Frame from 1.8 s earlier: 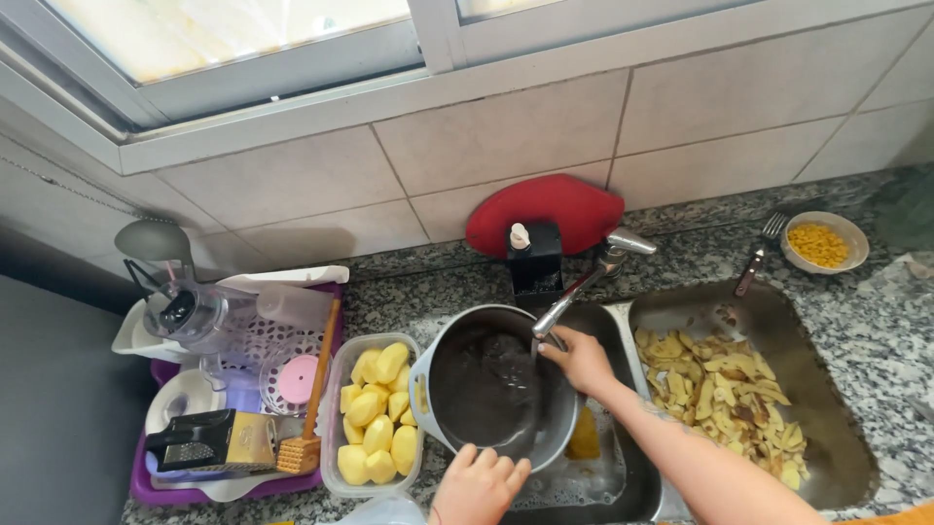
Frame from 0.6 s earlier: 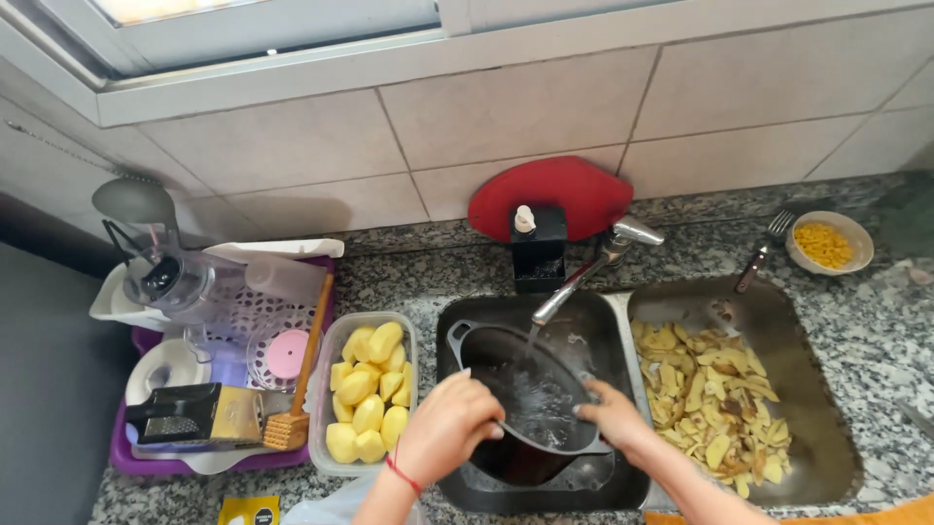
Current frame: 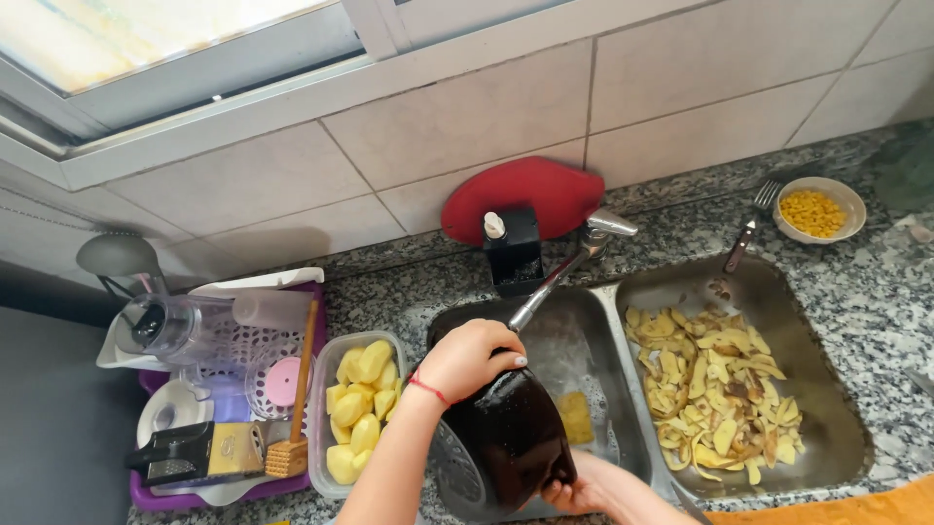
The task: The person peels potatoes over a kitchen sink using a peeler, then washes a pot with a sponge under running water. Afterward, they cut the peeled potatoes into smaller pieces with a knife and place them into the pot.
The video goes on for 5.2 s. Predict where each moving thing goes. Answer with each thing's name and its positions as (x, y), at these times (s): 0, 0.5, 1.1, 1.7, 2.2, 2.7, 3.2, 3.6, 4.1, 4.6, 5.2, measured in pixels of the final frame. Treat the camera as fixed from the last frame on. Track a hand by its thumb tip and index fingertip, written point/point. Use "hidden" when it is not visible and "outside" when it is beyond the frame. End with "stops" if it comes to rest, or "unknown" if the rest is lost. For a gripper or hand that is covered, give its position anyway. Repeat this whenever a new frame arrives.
black pot with grey handles: (496, 435) (542, 392) (518, 437) (546, 397) (479, 379) (505, 405) (530, 424) (534, 471) outside outside outside
small knife with pale wooden handle: hidden outside outside outside outside outside outside outside outside outside (708, 470)
left hand: (521, 360)/(519, 364) (518, 479)/(522, 471) (472, 491)/(457, 487) (471, 398)/(476, 403) (485, 407)/(471, 451) (542, 464)/(518, 497) (569, 511)/outside (487, 469)/(465, 524) outside outside (362, 476)/(359, 442)
right hand: (538, 465)/(539, 472) (612, 373)/(592, 330) (562, 395)/(550, 372) (588, 352)/(576, 323) (639, 262)/(630, 216) (641, 306)/(642, 253) outside outside outside outside (723, 481)/(727, 467)

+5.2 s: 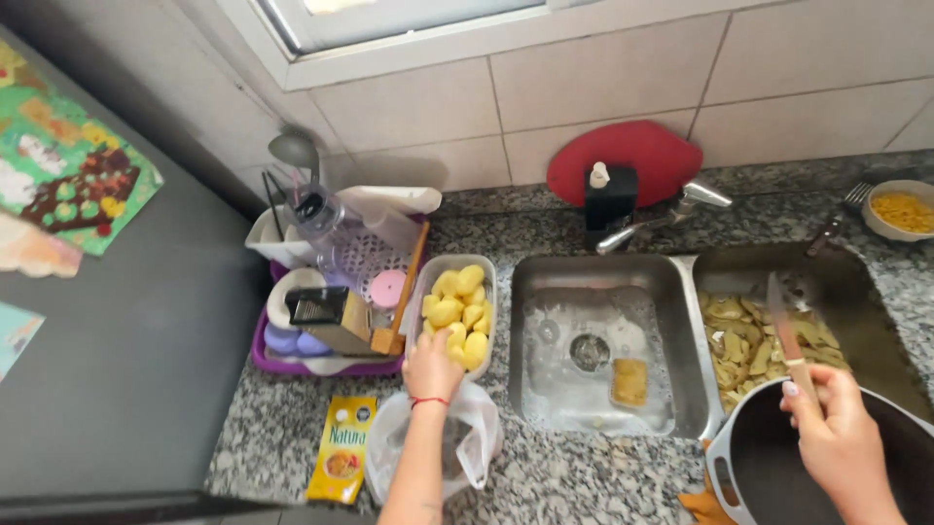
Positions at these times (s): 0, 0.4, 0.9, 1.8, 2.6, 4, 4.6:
small knife with pale wooden handle: (790, 346) (798, 384) (803, 429) (858, 471) (841, 472) (849, 468) (856, 478)
peeled potato: (454, 356) (453, 356) (743, 430) (873, 499) (857, 497) (865, 508) (862, 512)
left hand: (454, 361)/(456, 335) (466, 362)/(455, 347) (723, 431)/(729, 406) (875, 509)/(858, 474) (858, 505)/(843, 472) (868, 513)/(846, 482) (866, 519)/(837, 477)
right hand: (792, 389)/(796, 383) (810, 421)/(797, 411) (796, 466)/(794, 478) (886, 512)/outside (876, 519)/(828, 504) outside/(838, 522) outside

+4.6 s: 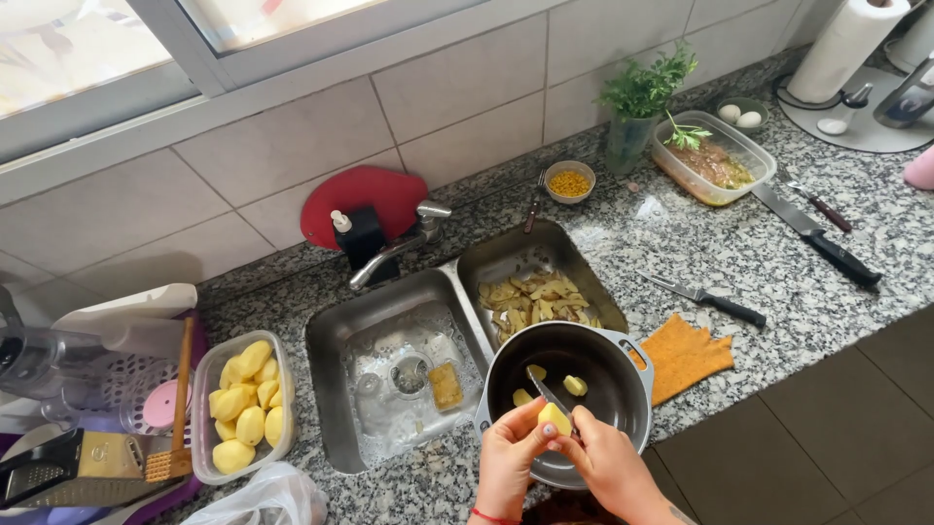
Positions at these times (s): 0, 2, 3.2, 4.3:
small knife with pale wooden handle: (550, 395) hidden (543, 415) (448, 267)
peeled potato: (251, 424) (246, 420) (511, 428) (408, 431)
left hand: (553, 425)/(545, 400) (249, 416)/(255, 410) (500, 420)/(519, 403) (397, 430)/(400, 413)

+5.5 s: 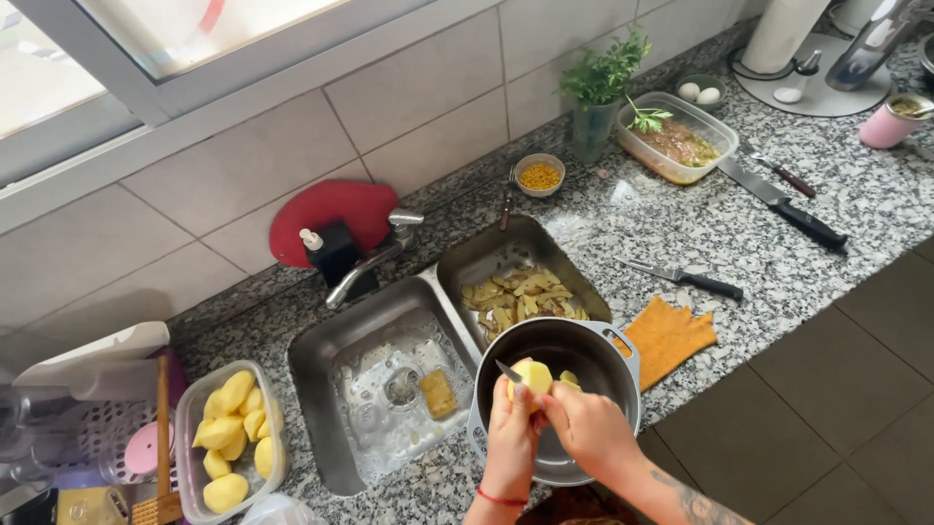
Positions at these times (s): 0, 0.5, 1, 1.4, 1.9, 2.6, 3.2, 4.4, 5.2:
small knife with pale wooden handle: (512, 373) (514, 349) (604, 328) (665, 348) (680, 346) (672, 354) (655, 351) (545, 366) (554, 372)
peeled potato: (531, 379) (531, 340) (546, 354) (546, 354) (546, 354) (546, 354) (558, 377) (555, 397) (559, 409)
left hand: (518, 382)/(532, 369) (529, 354)/(537, 356) (526, 384)/(524, 374) (575, 374)/(574, 373) (572, 371)/(572, 372) (520, 274)/(508, 281) (549, 380)/(564, 358) (550, 415)/(544, 376) (554, 420)/(552, 386)
right hand: (542, 397)/(556, 415) (530, 351)/(559, 387) (612, 334)/(628, 376) (670, 359)/(681, 401) (687, 359)/(693, 399) (679, 366)/(687, 404) (663, 369)/(670, 409) (558, 427)/(581, 417) (544, 442)/(587, 425)

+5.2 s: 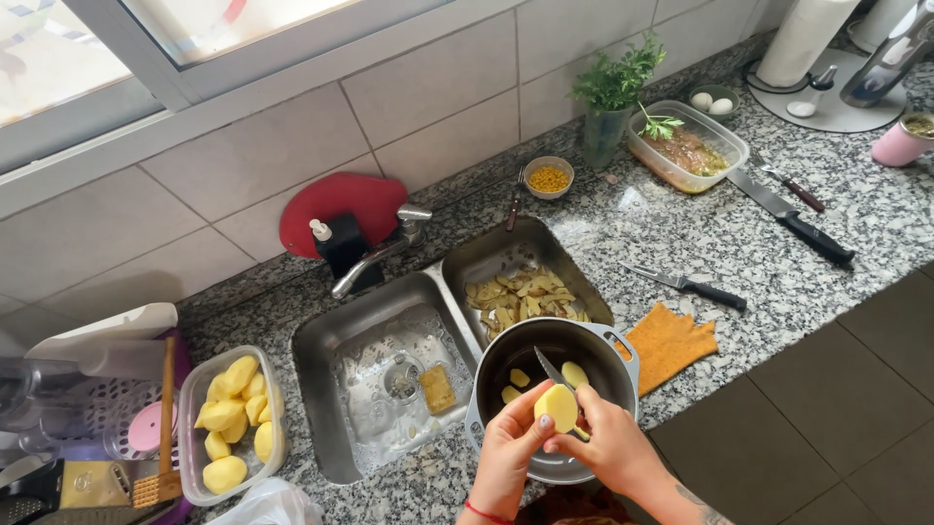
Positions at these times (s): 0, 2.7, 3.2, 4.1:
small knife with pale wooden handle: (553, 370) hidden (637, 370) (524, 381)
peeled potato: (264, 442) (266, 450) (244, 431) (534, 399)
left hand: (551, 417)/(550, 384) (276, 420)/(271, 430) (264, 425)/(250, 418) (536, 403)/(538, 378)

